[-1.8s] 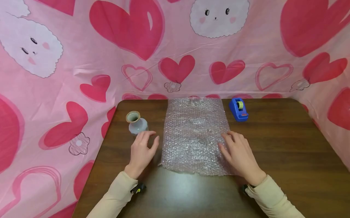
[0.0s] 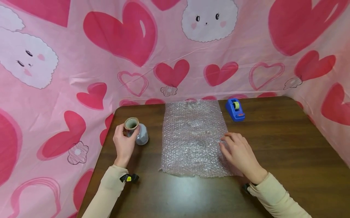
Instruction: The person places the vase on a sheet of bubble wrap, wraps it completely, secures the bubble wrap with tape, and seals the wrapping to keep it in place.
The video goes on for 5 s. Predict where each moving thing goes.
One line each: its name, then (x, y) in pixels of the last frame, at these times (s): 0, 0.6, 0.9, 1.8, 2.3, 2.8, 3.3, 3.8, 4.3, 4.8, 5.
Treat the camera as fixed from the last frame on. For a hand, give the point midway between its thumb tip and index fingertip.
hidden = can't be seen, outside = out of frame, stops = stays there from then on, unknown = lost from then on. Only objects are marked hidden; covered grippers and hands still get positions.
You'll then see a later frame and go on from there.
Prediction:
pale blue ceramic vase: (138, 132) (150, 132) (159, 134) (186, 142) (195, 143) (198, 144) stops
left hand: (133, 126) (146, 126) (156, 128) (187, 136) (197, 138) (198, 136) (195, 135) (196, 135) (195, 136) (187, 131) (186, 130)
right hand: (222, 145) (218, 146) (216, 146) (207, 146) (203, 148) (202, 149) (203, 148) (202, 149) (205, 150) stops

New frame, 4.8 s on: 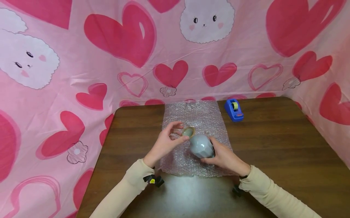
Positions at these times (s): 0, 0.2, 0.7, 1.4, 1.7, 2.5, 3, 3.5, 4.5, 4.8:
pale blue ceramic vase: (199, 145) (199, 144) (198, 144) (197, 145) (197, 146) (195, 154) (194, 158) stops
left hand: (186, 130) (185, 130) (183, 131) (189, 144) (188, 147) (185, 156) (185, 161) (184, 162) (187, 159) (190, 159)
right hand: (204, 151) (204, 150) (204, 149) (206, 148) (205, 149) (202, 156) (202, 160) (203, 161) (203, 159) (201, 164)

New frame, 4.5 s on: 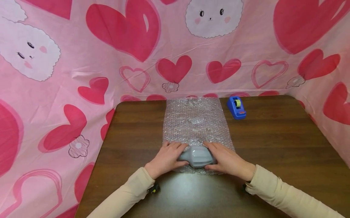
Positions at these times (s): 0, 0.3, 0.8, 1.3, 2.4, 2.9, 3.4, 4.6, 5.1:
pale blue ceramic vase: (196, 156) (195, 156) (195, 156) (196, 156) (198, 154) (199, 153) (199, 154) (199, 149) (200, 149)
left hand: (189, 156) (192, 157) (194, 157) (198, 160) (198, 153) (199, 153) (198, 155) (201, 151) (200, 151)
right hand: (205, 157) (202, 162) (202, 164) (202, 158) (200, 157) (202, 153) (203, 154) (205, 150) (204, 148)

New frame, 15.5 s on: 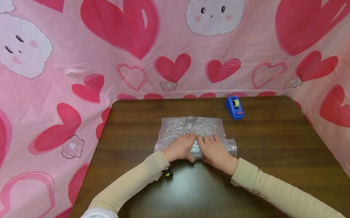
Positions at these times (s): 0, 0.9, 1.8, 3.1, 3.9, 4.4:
left hand: (194, 151) (195, 149) (195, 147) (197, 146) (197, 147) (197, 142)

